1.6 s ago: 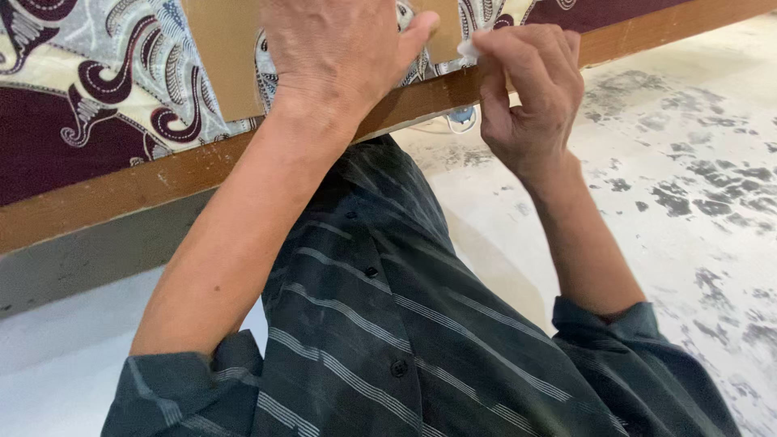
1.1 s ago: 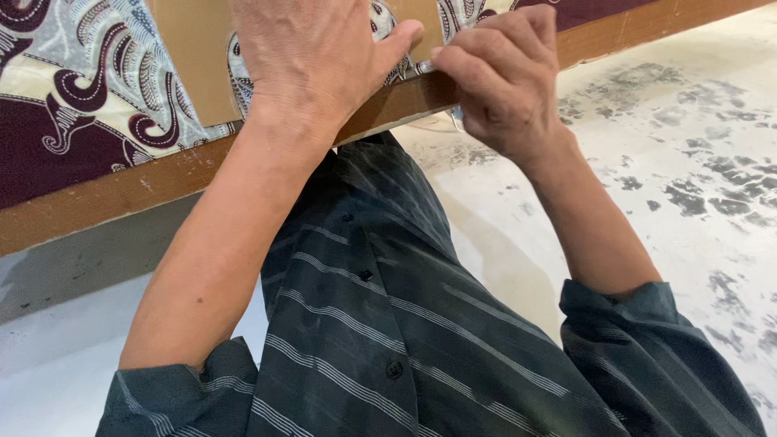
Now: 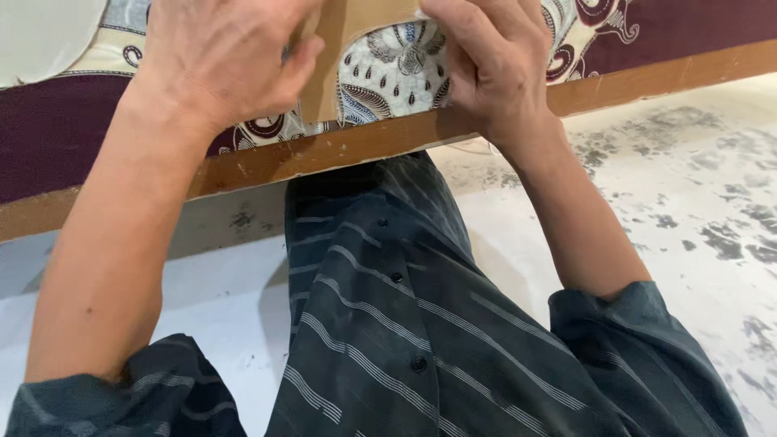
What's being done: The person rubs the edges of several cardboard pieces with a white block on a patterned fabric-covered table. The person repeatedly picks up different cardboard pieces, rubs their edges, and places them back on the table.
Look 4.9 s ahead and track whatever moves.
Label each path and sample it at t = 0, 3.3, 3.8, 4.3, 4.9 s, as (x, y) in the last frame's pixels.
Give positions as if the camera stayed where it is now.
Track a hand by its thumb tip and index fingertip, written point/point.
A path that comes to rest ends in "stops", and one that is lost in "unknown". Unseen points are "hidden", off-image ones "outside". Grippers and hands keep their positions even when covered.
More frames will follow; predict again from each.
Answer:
white tailor's chalk: hidden hidden (367, 153) (427, 153) (340, 148)
right hand: (470, 32)/(436, 4) (278, 131)/(261, 121) (355, 123)/(330, 105) (428, 150)/(435, 139) outside

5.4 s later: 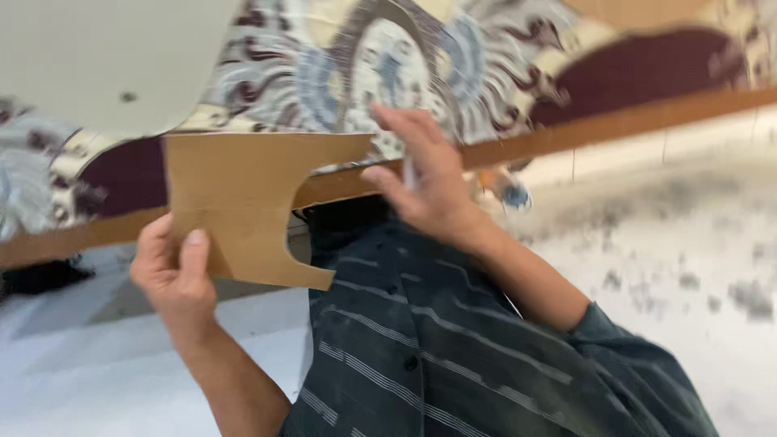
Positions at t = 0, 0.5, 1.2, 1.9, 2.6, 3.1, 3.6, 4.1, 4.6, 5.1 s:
white tailor's chalk: (410, 172) (443, 142) (397, 164) hidden hidden hidden (750, 85) outside outside outside
cardboard pattern with U-shaped cutout: (237, 204) outside hidden hidden hidden hidden hidden hidden hidden hidden
long cardboard pattern with clipped corners: hidden hidden hidden (568, 68) (716, 77) (638, 48) (625, 84) (621, 77) (627, 76) (630, 71)
left hand: (189, 230)/(177, 213) outside outside (540, 61)/(538, 27) (660, 66)/(664, 33) (589, 111)/(565, 66) (533, 124)/(524, 107) (516, 120)/(503, 126) stops
right hand: (381, 173)/(386, 123) (413, 137)/(406, 120) (374, 157)/(376, 139) (635, 152)/(626, 135) outside outside (713, 81)/(758, 55) (740, 55)/(758, 50) (747, 48)/(768, 40) (749, 42)/(772, 41)

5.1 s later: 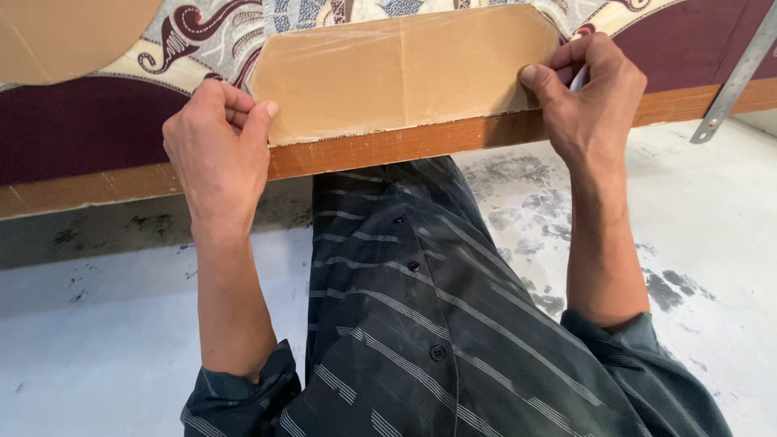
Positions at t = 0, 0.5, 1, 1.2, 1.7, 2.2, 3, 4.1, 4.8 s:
white tailor's chalk: (579, 79) (575, 74) (579, 69) (579, 69) (485, 28) (296, 74) (338, 95) (324, 79) (288, 28)
long cardboard pattern with clipped corners: (403, 73) (400, 72) (402, 75) (401, 74) (393, 80) (480, 76) (500, 65) (513, 66) (405, 77)
left hand: (270, 105)/(250, 113) (269, 114)/(250, 106) (408, 138)/(390, 87) (411, 139)/(392, 83) (436, 172)/(407, 84) (453, 151)/(447, 100) (458, 140)/(459, 93) (471, 146)/(466, 101) (401, 106)/(379, 55)
right hand: (532, 68)/(552, 72) (533, 73)/(549, 72) (537, 66)/(551, 64) (536, 63)/(552, 65) (471, 55)/(470, 18) (291, 72)/(299, 56) (343, 88)/(349, 74) (327, 35)/(338, 32) (325, 35)/(301, 25)

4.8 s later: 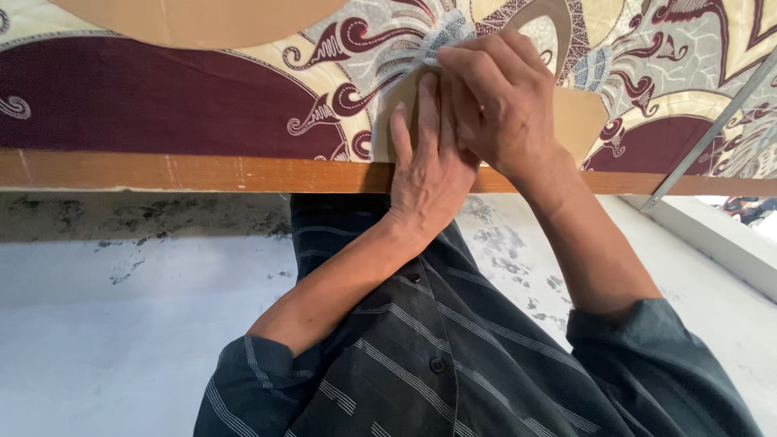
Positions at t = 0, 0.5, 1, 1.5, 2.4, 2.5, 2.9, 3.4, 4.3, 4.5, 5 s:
white tailor's chalk: (431, 61) (412, 60) (467, 67) (478, 70) (498, 66) (510, 85) (515, 93) (506, 149) (543, 122) (529, 126) (589, 232)
long cardboard pattern with clipped corners: (486, 121) (457, 118) (458, 116) (397, 106) (355, 93) (356, 95) (361, 98) (386, 120) (380, 104) (380, 103) (508, 186)
left hand: (472, 144)/(469, 98) (445, 128)/(439, 90) (436, 132)/(442, 86) (435, 129)/(447, 77) (445, 137)/(481, 77) (443, 136)/(483, 79) (446, 133)/(477, 83) (466, 158)/(493, 117) (470, 155)/(510, 106) (473, 154)/(513, 105) (504, 184)/(503, 165)
right hand: (458, 75)/(453, 65) (426, 77)/(423, 61) (498, 91)/(489, 69) (502, 103)/(498, 69) (513, 92)/(518, 74) (516, 105)/(520, 81) (517, 105)/(532, 84) (486, 163)/(511, 136) (543, 123)/(562, 112) (527, 138)/(538, 131) (596, 227)/(594, 224)

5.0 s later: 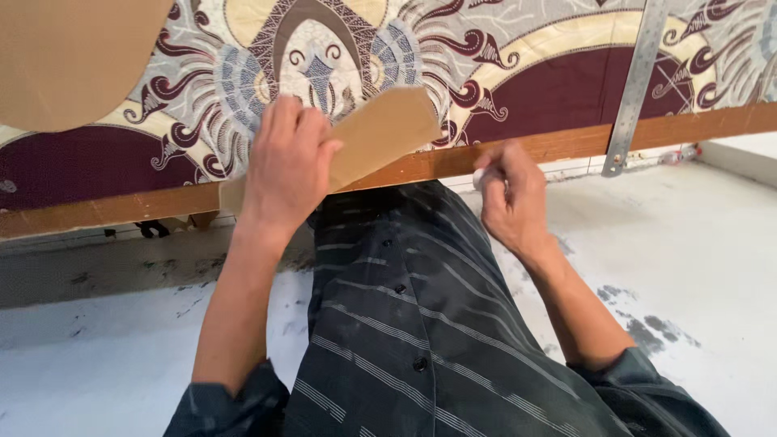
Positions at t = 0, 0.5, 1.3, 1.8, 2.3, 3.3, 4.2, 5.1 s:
long cardboard pattern with clipped corners: (340, 148) (323, 234) outside (50, 324) outside outside outside outside
left hand: (338, 148)/(317, 128) (304, 256)/(290, 254) outside (38, 328)/outside outside outside outside outside
right hand: (489, 170)/(484, 167) (375, 241)/(371, 223) (82, 98)/(93, 93) outside outside outside outside outside

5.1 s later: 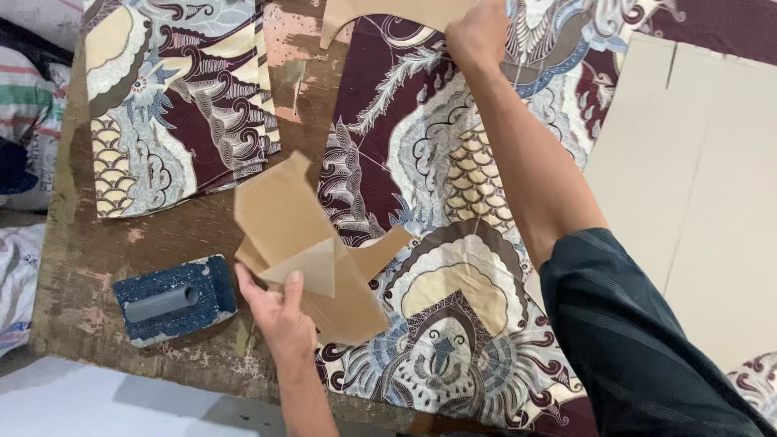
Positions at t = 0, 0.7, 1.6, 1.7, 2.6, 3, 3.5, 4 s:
white tailor's chalk: hidden hidden hidden hidden hidden hidden (601, 325) (562, 306)
cardboard pattern with U-shaped cutout: (352, 261) (353, 271) (342, 272) (336, 265) (301, 234) stops
long cardboard pattern with clipped corners: (306, 249) (300, 265) (305, 267) (297, 263) (325, 250) stops
small pale cardboard triangle: (308, 268) (296, 271) (279, 276) (274, 270) (295, 262) stops
large cardboard pattern marked S: (395, 12) (373, 199) stops
small stepped cardboard pattern with handwriting: hidden hidden hidden (248, 21) (495, 259) (484, 349) (558, 301) (518, 310)
narrow cream cardboard strip: hidden hidden hidden hidden (323, 28) (430, 258) (437, 178) (426, 200)
left hand: (297, 277)/(249, 255) (282, 274)/(270, 255) (268, 284)/(258, 271) (266, 279)/(258, 268) (299, 56)/(285, 36) (394, 286)/(404, 277) (443, 220)/(442, 208) (424, 248)/(422, 226)
right hand: (457, 14)/(478, 5) (482, 206)/(492, 192) unknown

